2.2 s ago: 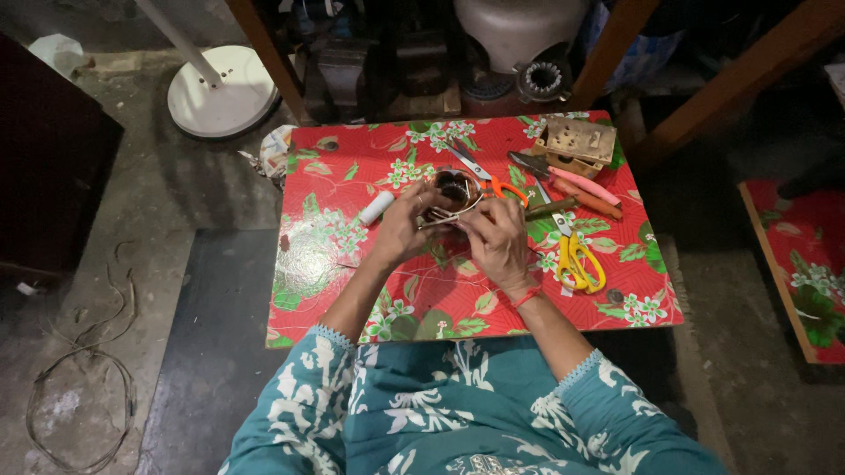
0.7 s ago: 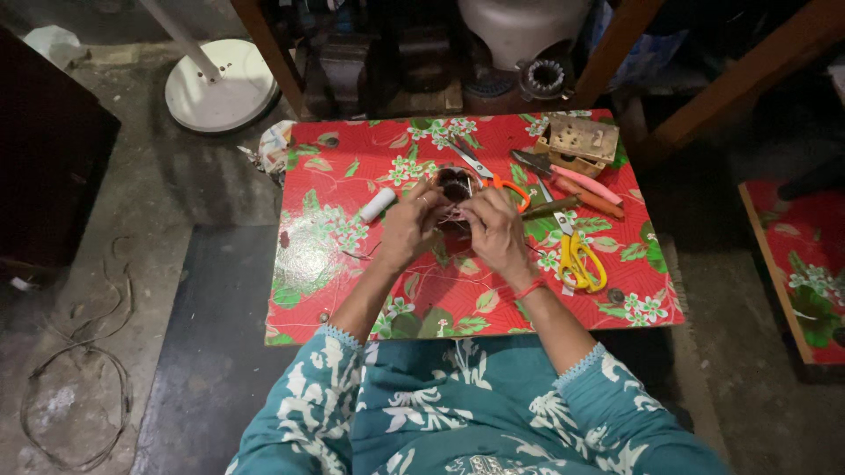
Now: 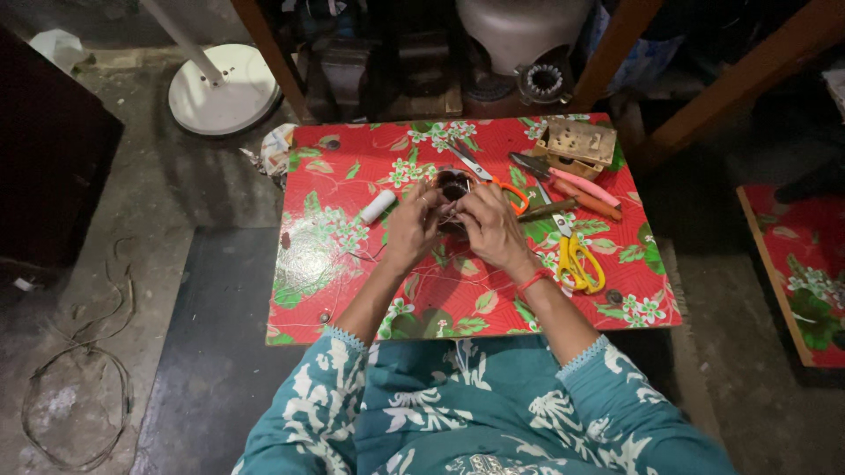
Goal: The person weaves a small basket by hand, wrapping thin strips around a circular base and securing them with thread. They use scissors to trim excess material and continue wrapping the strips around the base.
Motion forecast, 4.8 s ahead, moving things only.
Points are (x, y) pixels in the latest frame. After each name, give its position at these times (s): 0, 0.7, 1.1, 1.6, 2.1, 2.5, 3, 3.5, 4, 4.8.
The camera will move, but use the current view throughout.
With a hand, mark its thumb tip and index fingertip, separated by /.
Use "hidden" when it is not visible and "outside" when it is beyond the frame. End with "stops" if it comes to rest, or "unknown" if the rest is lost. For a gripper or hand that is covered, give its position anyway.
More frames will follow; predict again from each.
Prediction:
left hand: (444, 207)/(443, 200) (440, 214)/(445, 204) (438, 215)/(448, 203) (439, 215)/(448, 206) (448, 217)/(452, 208) (451, 218)/(451, 207) (454, 230)/(452, 207) (453, 225)/(450, 208) stops
right hand: (460, 215)/(461, 209) (459, 215)/(459, 208) (462, 213)/(462, 205) (461, 226)/(467, 218) (460, 222)/(465, 214) (465, 223)/(467, 214) (469, 225)/(477, 214) (472, 216)/(474, 208) (468, 216)/(469, 208) (463, 222)/(461, 215)

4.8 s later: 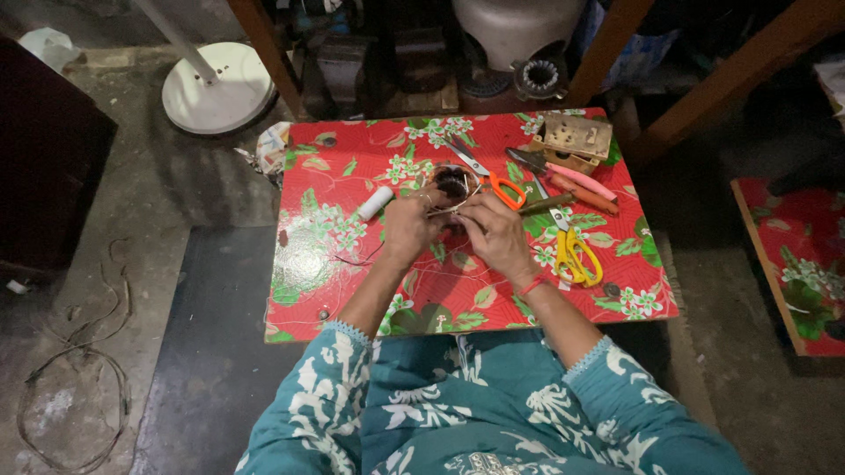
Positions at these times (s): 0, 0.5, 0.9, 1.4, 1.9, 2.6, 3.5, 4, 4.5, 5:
right hand: (462, 218)/(460, 212) (460, 216)/(462, 211) (462, 218)/(463, 210) (464, 214)/(464, 208) (464, 213)/(464, 208) (464, 212)/(465, 208) (463, 208)/(465, 203) (464, 209)/(465, 202) (463, 212)/(464, 205) (492, 213)/(489, 207)

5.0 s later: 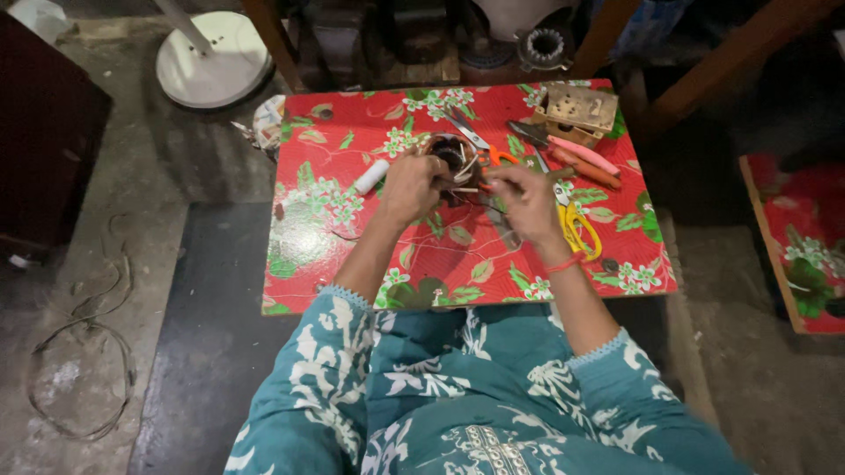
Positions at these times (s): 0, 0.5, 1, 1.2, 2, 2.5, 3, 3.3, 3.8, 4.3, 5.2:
length of white thread: (449, 248) (449, 248) (449, 248) (472, 236) (490, 226) (487, 201) (466, 207) (459, 212) (449, 217) (440, 225) (444, 248)
right hand: (493, 183)/(490, 176) (519, 229)/(515, 221) (475, 259)/(483, 254) (477, 257)/(486, 253) (544, 245)/(538, 237) (495, 204)/(498, 198) (474, 215)/(484, 221) (474, 210)/(482, 217) (463, 202)/(473, 209) (458, 199)/(464, 198) (462, 201)/(469, 195)

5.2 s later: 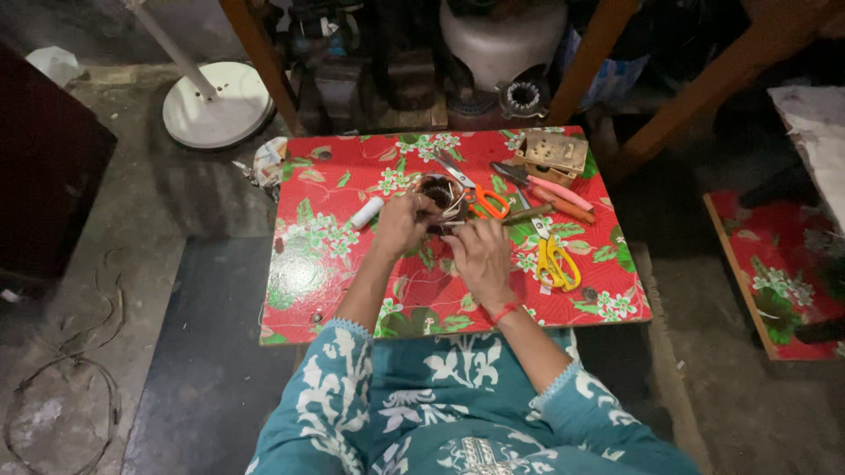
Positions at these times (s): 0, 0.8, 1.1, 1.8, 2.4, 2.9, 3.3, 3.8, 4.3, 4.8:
length of white thread: (433, 269) (456, 242) (451, 238) (642, 238) (456, 239) (624, 214) (457, 233) (525, 181) (630, 189) (458, 217)
right hand: (450, 235)/(456, 229) (437, 200)/(437, 194) (444, 181)/(441, 169) (781, 160)/(792, 147) (460, 210)/(468, 210) (734, 170)/(728, 167) (455, 216)/(466, 215) (597, 167)/(596, 169) (544, 190)/(551, 179) (458, 212)/(465, 210)

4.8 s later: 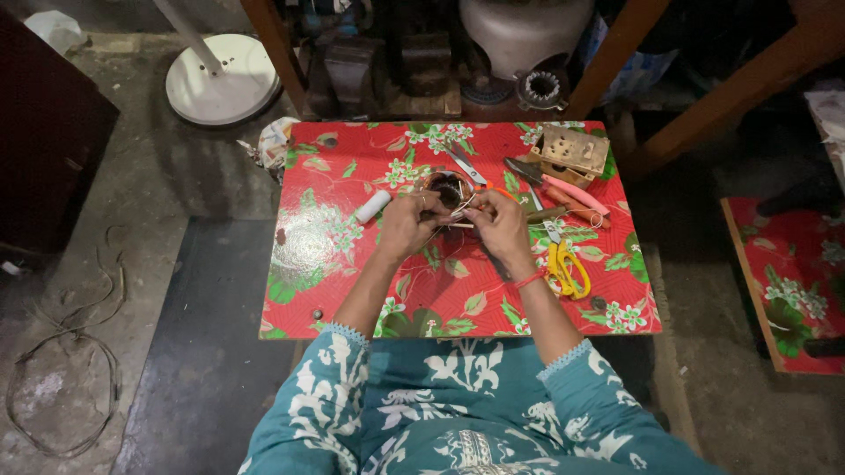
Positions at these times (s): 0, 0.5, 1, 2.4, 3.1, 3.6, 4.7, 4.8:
length of white thread: (467, 216) (502, 194) (510, 217) (452, 245) (463, 258) (464, 260) (457, 251) (453, 257)
right hand: (467, 211)/(474, 209) (527, 180)/(531, 187) (536, 208)/(553, 189) (436, 291)/(446, 271) (483, 280)/(492, 268) (486, 273)/(493, 265) (466, 255)/(463, 238) (457, 269)/(456, 253)

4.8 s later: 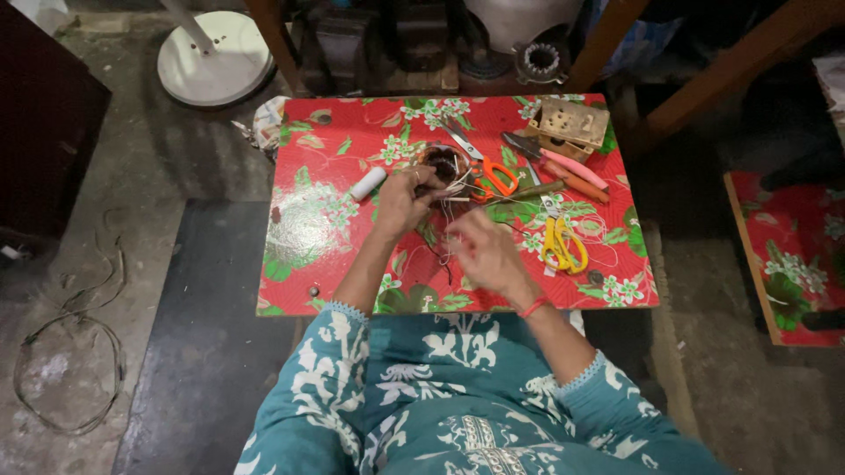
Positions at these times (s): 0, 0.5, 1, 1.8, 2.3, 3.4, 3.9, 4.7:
length of white thread: (449, 235) (452, 232) (451, 232) (455, 235) (461, 235) (459, 221) stops
right hand: (452, 247)/(452, 230) (440, 289)/(439, 266) (447, 302)/(441, 247) (463, 283)/(461, 265) (463, 284)/(478, 274) (442, 258)/(444, 254) (412, 258)/(406, 255) (494, 193)/(514, 179)

